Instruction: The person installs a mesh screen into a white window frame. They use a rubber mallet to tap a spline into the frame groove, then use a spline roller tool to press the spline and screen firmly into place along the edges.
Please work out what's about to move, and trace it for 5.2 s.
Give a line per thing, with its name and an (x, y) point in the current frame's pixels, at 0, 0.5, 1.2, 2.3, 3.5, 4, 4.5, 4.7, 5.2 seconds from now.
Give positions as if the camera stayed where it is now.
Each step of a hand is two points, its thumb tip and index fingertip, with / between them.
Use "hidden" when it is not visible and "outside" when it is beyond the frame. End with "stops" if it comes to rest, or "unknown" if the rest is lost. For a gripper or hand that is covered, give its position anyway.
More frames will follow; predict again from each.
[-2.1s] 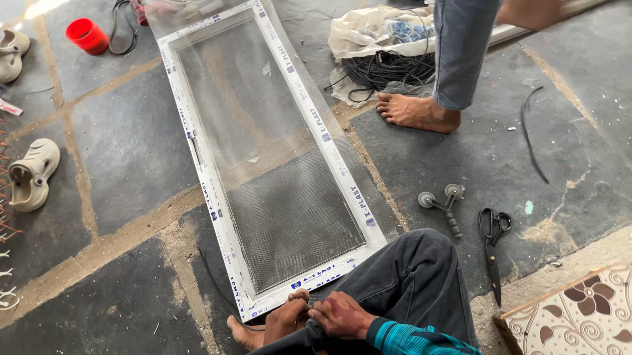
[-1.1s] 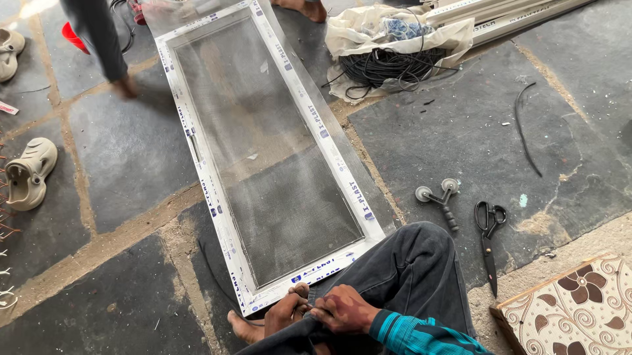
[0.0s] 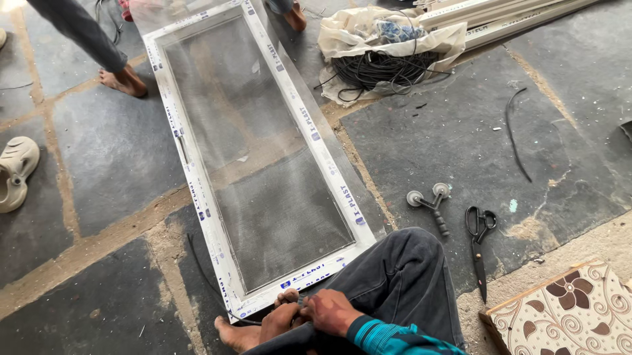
left hand: (293, 302)/(287, 303) (309, 319)/(301, 316) (303, 309)/(298, 306) (311, 311)/(304, 309) (307, 312)/(298, 314) (308, 314)/(299, 316) (306, 314)/(299, 316) (310, 314)/(301, 314) (312, 312)/(301, 312)
right hand: (303, 312)/(309, 313) (319, 318)/(330, 320) (330, 306)/(328, 286) (320, 307)/(314, 287) (327, 300)/(330, 299) (310, 312)/(311, 294) (335, 274)/(337, 270) (321, 303)/(320, 285) (322, 304)/(325, 300)

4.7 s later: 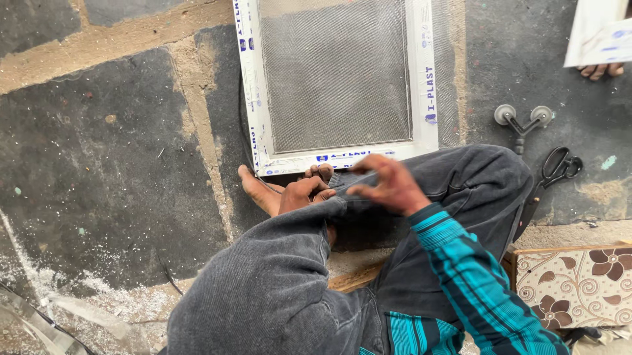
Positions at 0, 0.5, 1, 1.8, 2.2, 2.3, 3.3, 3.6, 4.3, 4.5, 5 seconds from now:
grey two-wheeled spline roller: (521, 129) (521, 129) (521, 129) (521, 129) (521, 129) (521, 129) (521, 129) (521, 129) (525, 137) (538, 127) (502, 100)
black rubber spline cord: (247, 146) (247, 145) (249, 145) (248, 147) (251, 145) (252, 151) (260, 155) (261, 155) (260, 154) (262, 155) (266, 157)
left hand: (337, 194)/(326, 191) (340, 193)/(327, 190) (333, 196)/(322, 191) (330, 194)/(323, 190) (331, 189)/(324, 181) (333, 180)/(329, 173) (392, 154)/(395, 155) (389, 163)/(397, 157) (391, 158)/(395, 156) (390, 157)/(395, 156) (391, 160)/(401, 156)
right hand: (352, 189)/(356, 171) (350, 190)/(354, 187) (355, 184)/(364, 177) (398, 169)/(403, 168) (401, 161)/(409, 173) (406, 161)/(410, 170) (462, 144)/(449, 155) (464, 145)/(450, 156) (503, 138)/(542, 130) (514, 126)/(540, 113) (485, 104)/(497, 102)

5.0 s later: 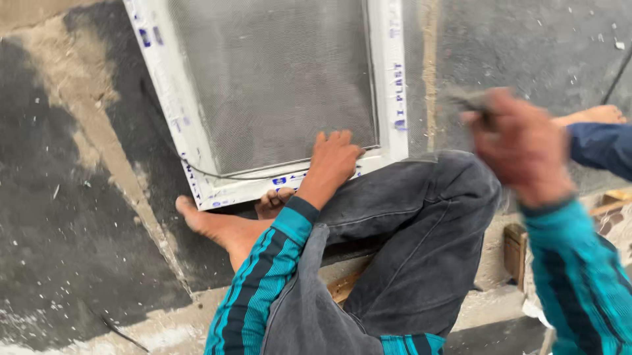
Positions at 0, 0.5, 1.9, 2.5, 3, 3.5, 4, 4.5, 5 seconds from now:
grey two-wheeled spline roller: (478, 108) (378, 146) (370, 120) (379, 127) (396, 129) (418, 113) (411, 111) (415, 46) (399, 140)
left hand: (353, 156)/(363, 151) (355, 156)/(364, 151) (212, 226)/(213, 220) (180, 276)/(174, 273) (186, 283)/(182, 283) (187, 283)/(180, 280) (186, 283)/(178, 280) (187, 283)/(181, 282) (185, 294)/(180, 294)
right hand: (460, 112)/(472, 110) (387, 145)/(395, 145) (382, 131)/(379, 122) (389, 136)/(388, 128) (380, 138)/(402, 133) (397, 112)/(427, 131) (393, 110)/(410, 126) (433, 55)/(406, 40) (390, 153)/(390, 126)

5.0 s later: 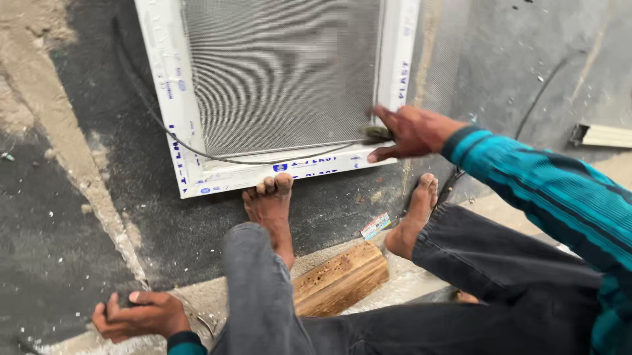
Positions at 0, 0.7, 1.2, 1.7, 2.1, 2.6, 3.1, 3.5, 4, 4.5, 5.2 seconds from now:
grey two-wheeled spline roller: (380, 134) (377, 142) (386, 134) (391, 141) (387, 146) (393, 141) (385, 141) (384, 142) (382, 144) stops
black rubber spline cord: (196, 153) (196, 153) (196, 153) (234, 154) (238, 157) (248, 155) (239, 155) (230, 159) (233, 159) (214, 168) (208, 168)
left hand: (128, 295)/(117, 297) (121, 299)/(109, 290) (243, 185)/(239, 177) (340, 145)/(344, 143) (335, 138)/(338, 140) (334, 130)/(339, 132) (331, 129)/(337, 133) (323, 133)/(328, 137) (327, 138)/(329, 139) (305, 142)/(308, 142) (302, 143)/(303, 139)
right hand: (374, 146)/(374, 120) (377, 148)/(380, 142) (379, 138)/(390, 134) (389, 147)/(397, 138) (384, 150)/(393, 143) (391, 150)/(396, 139) (383, 152)/(384, 140) (376, 148)/(390, 141) (375, 147)/(388, 140) (374, 151)/(387, 143) (374, 153)/(378, 144)

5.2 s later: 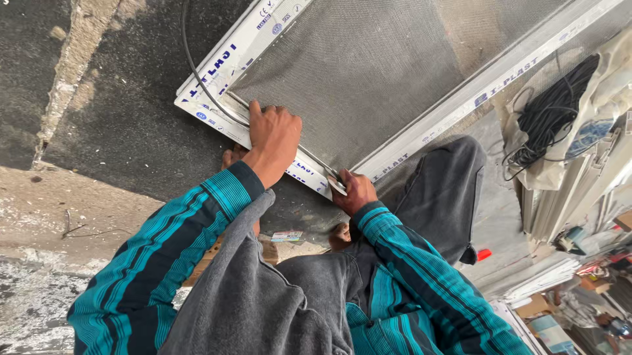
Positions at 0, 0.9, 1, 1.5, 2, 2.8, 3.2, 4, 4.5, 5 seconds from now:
grey two-wheeled spline roller: (337, 183) (323, 176) (319, 177) (312, 171) (304, 163) (290, 144) (284, 143) (269, 127) (314, 136) (317, 162)
black rubber spline cord: (205, 91) (191, 86) (188, 82) (178, 76) (176, 77) (196, 73) (190, 77) (175, 71) (159, 53) (147, 76)
left hand: (289, 133)/(292, 130) (280, 131)/(282, 134) (279, 133)/(282, 133) (267, 119)/(270, 120) (263, 118)/(264, 120) (262, 109)/(262, 107) (253, 109)/(254, 103) (245, 90)/(244, 93) (235, 90)/(235, 93) (246, 104)/(235, 106)
right hand: (330, 184)/(338, 180) (317, 188)/(324, 169) (316, 186)/(323, 170) (308, 180)/(320, 167) (300, 174)/(309, 160) (285, 155)/(298, 145) (282, 150)/(295, 144) (263, 143)/(274, 129) (288, 135)/(299, 139) (307, 162)/(317, 161)

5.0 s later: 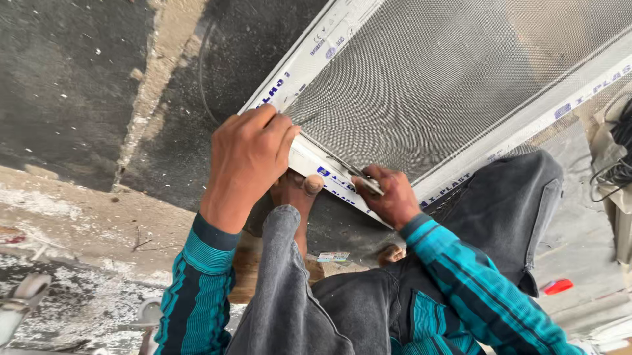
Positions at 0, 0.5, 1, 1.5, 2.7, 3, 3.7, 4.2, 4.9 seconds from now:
grey two-wheeled spline roller: (366, 181) (353, 181) (356, 176) (354, 168) (371, 184) (359, 176) (340, 161) (365, 180) (359, 157)
black rubber spline cord: (207, 106) (209, 86) (211, 65) hidden hidden (195, 92) (189, 95) (194, 90) (178, 53)
left hand: (297, 127)/(287, 130) (301, 116)/(290, 118) (295, 116)/(287, 117) (283, 123)/(278, 122) (270, 120)/(262, 120) (262, 129)/(256, 127) (268, 121)/(261, 121) (261, 126)/(255, 126) (233, 78)/(233, 87)
right hand: (356, 182)/(367, 180) (343, 182)/(352, 173) (349, 185)/(360, 177) (347, 172)/(362, 172) (351, 173)/(364, 165) (346, 171)/(359, 172) (330, 165)/(347, 159) (346, 171)/(365, 176) (358, 171)/(360, 156)

